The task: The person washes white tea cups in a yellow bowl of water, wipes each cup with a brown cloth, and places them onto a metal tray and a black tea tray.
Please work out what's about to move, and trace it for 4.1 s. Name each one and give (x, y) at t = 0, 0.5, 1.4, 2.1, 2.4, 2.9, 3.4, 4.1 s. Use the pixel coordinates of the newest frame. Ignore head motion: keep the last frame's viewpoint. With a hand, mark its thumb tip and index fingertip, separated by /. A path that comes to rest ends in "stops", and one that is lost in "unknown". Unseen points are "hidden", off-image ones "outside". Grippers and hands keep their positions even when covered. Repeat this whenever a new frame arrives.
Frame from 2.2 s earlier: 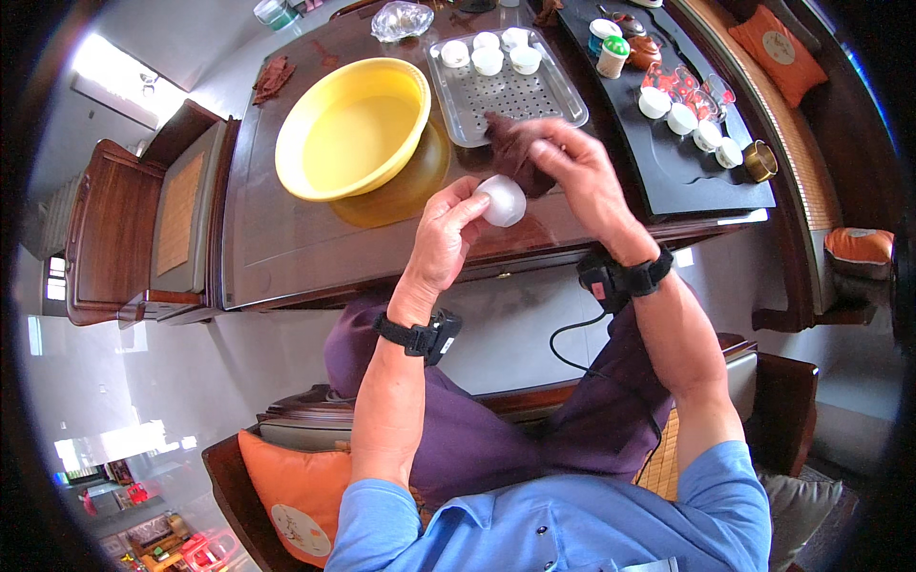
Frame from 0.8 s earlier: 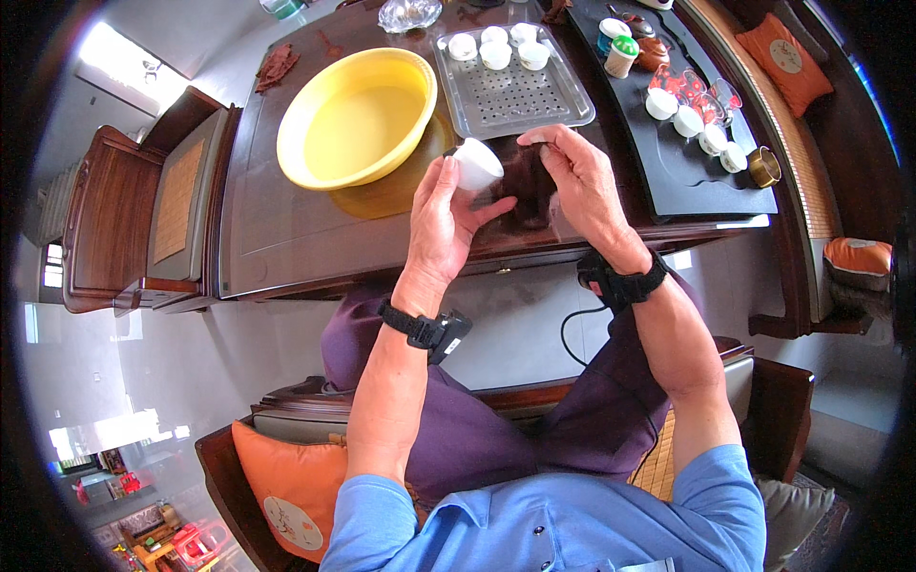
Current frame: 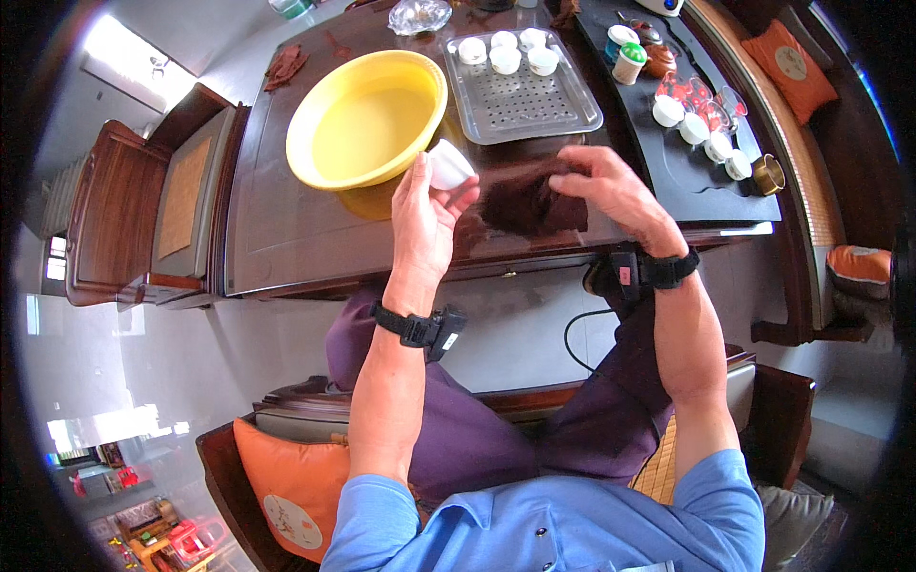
white tea cup: (449, 166) (475, 192) (487, 176) (497, 185) (499, 184) (477, 184) (478, 198) (510, 211)
brown cloth: (532, 204) (497, 196) (510, 185) (526, 192) (529, 169) (526, 174) (504, 194) (520, 178)
left hand: (420, 156)/(448, 155) (455, 168)/(493, 175) (464, 168)/(496, 166) (511, 205)/(505, 161) (473, 169)/(498, 172) (450, 162)/(481, 172) (464, 170)/(489, 187) (496, 175)/(515, 191)
right hand: (555, 185)/(551, 178) (507, 222)/(507, 205) (518, 191)/(522, 177) (533, 167)/(517, 174) (533, 166)/(527, 154) (540, 164)/(525, 152) (496, 231)/(503, 220) (523, 196)/(523, 171)

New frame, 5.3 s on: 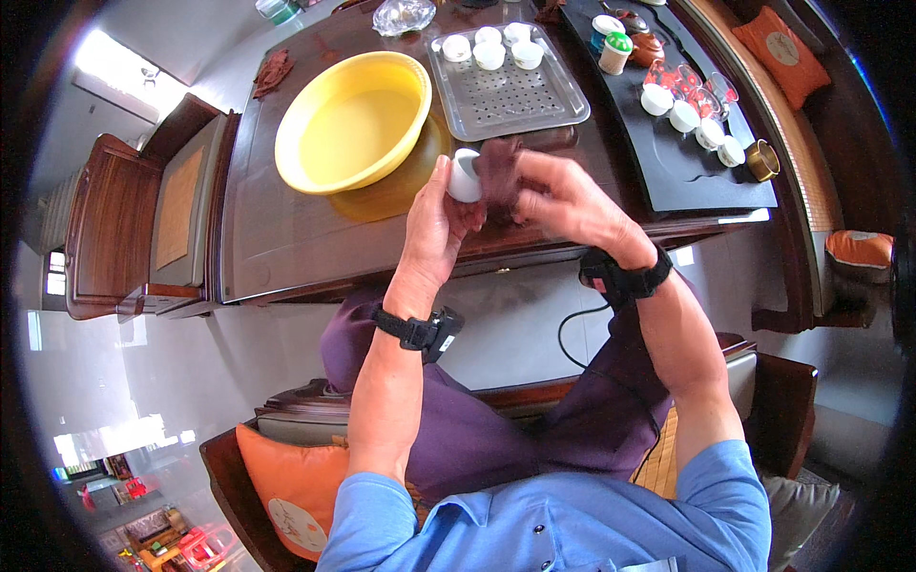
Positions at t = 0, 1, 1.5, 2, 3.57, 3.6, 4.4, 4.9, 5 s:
white tea cup: (465, 176) (481, 176) (480, 170) (466, 188) (462, 163) (462, 164) (475, 166) (483, 180) (488, 183)
brown cloth: (499, 176) (518, 173) (526, 171) (486, 200) (496, 186) (497, 188) (517, 168) (508, 196) (517, 201)
left hand: (442, 162)/(474, 168) (490, 188)/(484, 159) (486, 179)/(479, 157) (455, 168)/(477, 182) (469, 175)/(461, 152) (469, 176)/(458, 149) (494, 188)/(460, 141) (488, 203)/(482, 152) (498, 203)/(487, 151)
right hand: (518, 207)/(499, 189) (527, 179)/(521, 161) (549, 149)/(535, 138) (509, 219)/(512, 207) (504, 186)/(505, 178) (508, 178)/(509, 171) (532, 152)/(527, 138) (500, 171)/(497, 172) (508, 158)/(508, 166)

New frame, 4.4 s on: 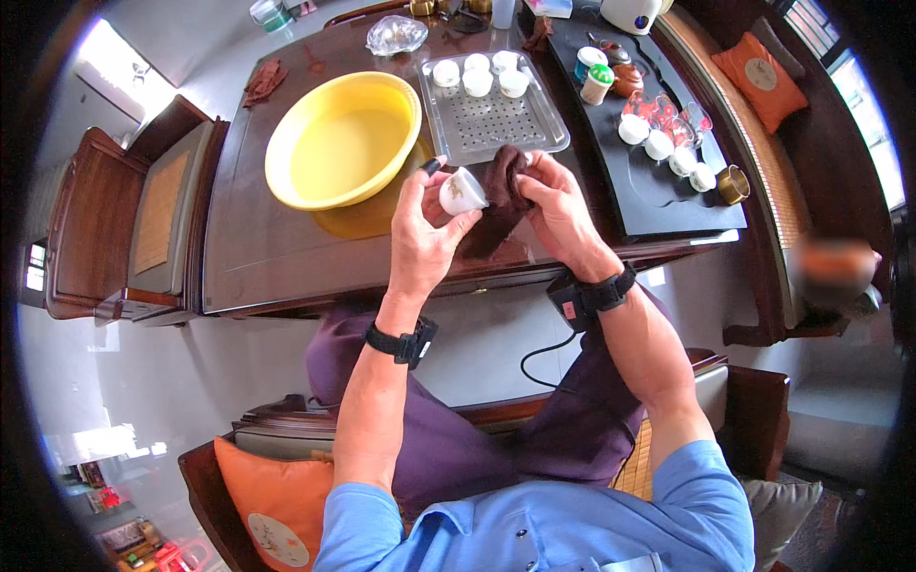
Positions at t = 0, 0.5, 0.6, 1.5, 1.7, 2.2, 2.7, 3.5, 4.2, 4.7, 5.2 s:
white tea cup: (462, 192) (469, 205) (474, 208) (475, 213) (490, 201) (478, 196) (480, 213) (464, 211) (446, 195) (440, 194) (434, 192)
brown cloth: (501, 194) (492, 221) (500, 225) (496, 242) (500, 237) (494, 217) (494, 245) (474, 194) (533, 182) (451, 203) (489, 196)
left hand: (479, 213)/(449, 167) (472, 226)/(471, 178) (482, 227)/(475, 177) (493, 224)/(461, 190) (487, 225)/(474, 191) (482, 212)/(466, 198) (490, 228)/(482, 211) (473, 203)/(483, 195) (435, 194)/(440, 183) (450, 205)/(457, 184) (429, 193)/(434, 186)
right hand: (515, 179)/(511, 166) (485, 197)/(482, 198) (494, 185)/(493, 192) (493, 191)/(477, 190) (507, 177)/(489, 175) (501, 190)/(489, 179) (491, 183)/(466, 196) (483, 218)/(469, 182) (545, 144)/(531, 141) (475, 206)/(479, 170) (509, 169)/(510, 166)

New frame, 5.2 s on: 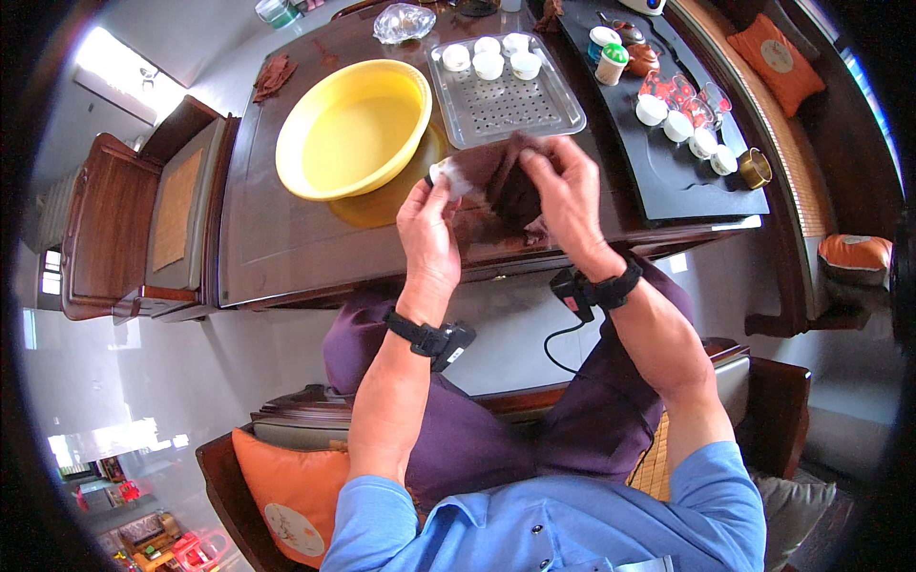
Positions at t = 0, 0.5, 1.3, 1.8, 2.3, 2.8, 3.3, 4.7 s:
white tea cup: (448, 177) (470, 184) (476, 186) (480, 186) (492, 198) (511, 192) (495, 197) (487, 178)
brown cloth: (504, 180) (492, 179) (499, 175) (504, 180) (478, 167) (527, 227) (516, 187) (513, 189)
left hand: (443, 179)/(448, 171) (454, 184)/(463, 176) (454, 182)/(465, 174) (459, 182)/(470, 173) (480, 194)/(491, 191) (515, 219)/(515, 202) (478, 187)/(483, 176) (506, 201)/(486, 175)
right hand: (524, 151)/(525, 148) (493, 184)/(492, 158) (500, 173)/(485, 153) (503, 171)/(491, 150) (495, 172)/(483, 167) (522, 149)/(515, 177) (513, 175)/(501, 154) (505, 170)/(505, 156)

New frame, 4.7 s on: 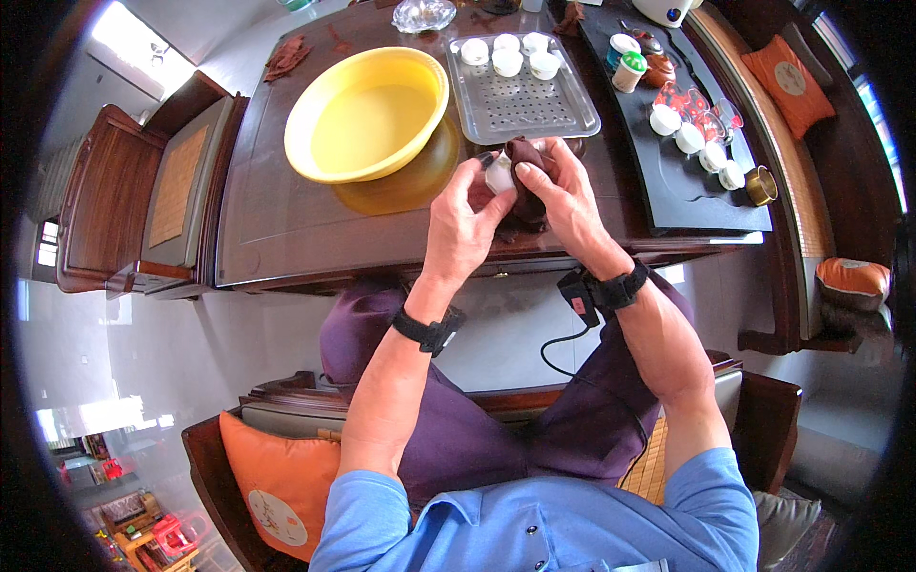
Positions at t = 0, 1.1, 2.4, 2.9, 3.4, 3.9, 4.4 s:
white tea cup: (499, 173) (500, 172) (497, 170) (481, 171) (483, 179) (467, 187) (475, 177)
brown cloth: (525, 186) (526, 186) (537, 178) (492, 195) (543, 185) (550, 181) (481, 203)
left hand: (517, 197)/(498, 169) (518, 192)/(495, 164) (508, 180)/(497, 163) (465, 160)/(496, 171) (456, 157)/(487, 168) (444, 157)/(487, 191) (457, 165)/(482, 174)
right hand: (520, 166)/(519, 152) (526, 167)/(520, 151) (555, 145)/(545, 135) (493, 213)/(493, 190) (564, 140)/(559, 128) (556, 152)/(557, 128) (491, 226)/(485, 204)

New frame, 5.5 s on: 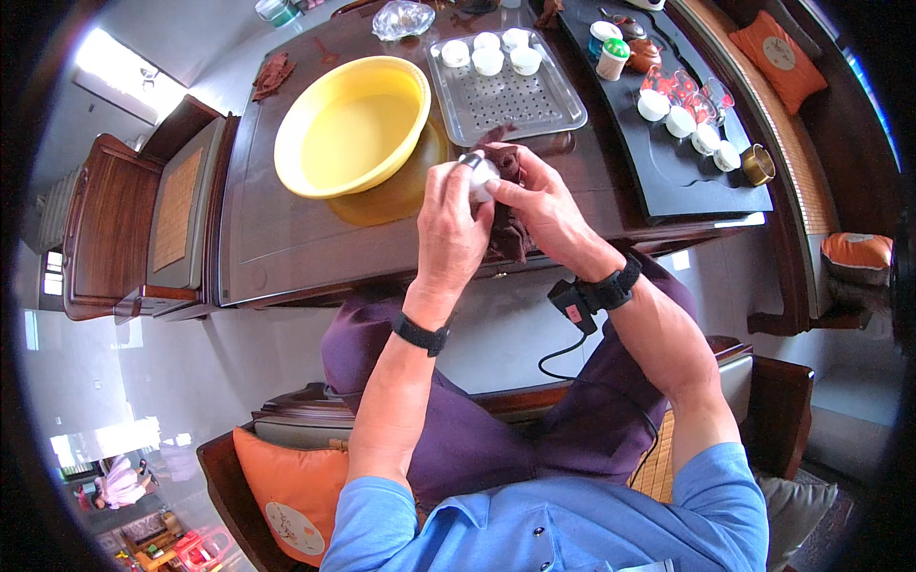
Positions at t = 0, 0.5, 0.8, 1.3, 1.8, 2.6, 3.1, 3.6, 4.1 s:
white tea cup: (481, 177) (487, 175) (442, 181) hidden hidden (480, 175) (459, 168) (417, 170) (467, 185)
brown cloth: (507, 207) (512, 219) (469, 219) (472, 187) (503, 206) (504, 206) (483, 210) (487, 200) (497, 205)
left hand: (487, 200)/(474, 164) (503, 196)/(481, 183) (447, 188)/(451, 180) (444, 171)/(475, 172) (514, 207)/(506, 186) (464, 176)/(477, 163) (467, 177)/(469, 168) (413, 167)/(423, 163) (451, 189)/(464, 179)
right hand: (493, 175)/(483, 158) (508, 160)/(495, 155) (481, 207)/(474, 173) (481, 209)/(468, 176) (506, 158)/(496, 173) (511, 147)/(485, 136) (491, 194)/(488, 159) (491, 169)/(494, 138) (502, 168)/(490, 148)

